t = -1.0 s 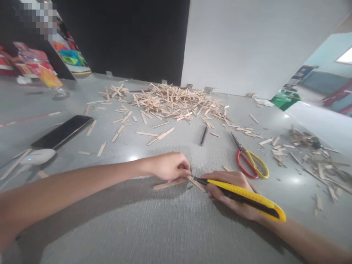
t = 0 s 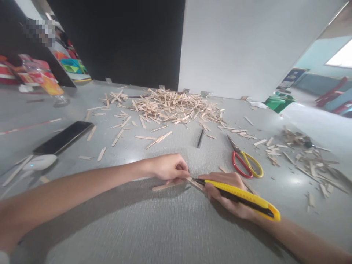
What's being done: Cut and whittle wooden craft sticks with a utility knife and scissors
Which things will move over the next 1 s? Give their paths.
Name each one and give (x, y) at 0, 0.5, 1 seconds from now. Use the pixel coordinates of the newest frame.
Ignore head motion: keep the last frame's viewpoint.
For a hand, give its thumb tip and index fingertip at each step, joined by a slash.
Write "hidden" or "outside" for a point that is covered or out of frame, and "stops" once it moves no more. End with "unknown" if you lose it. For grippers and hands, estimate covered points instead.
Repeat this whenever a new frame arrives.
yellow utility knife: (239, 197) (244, 202) (244, 184)
right hand: (206, 186)/(198, 189) (209, 190)/(198, 190) (218, 166)/(213, 161)

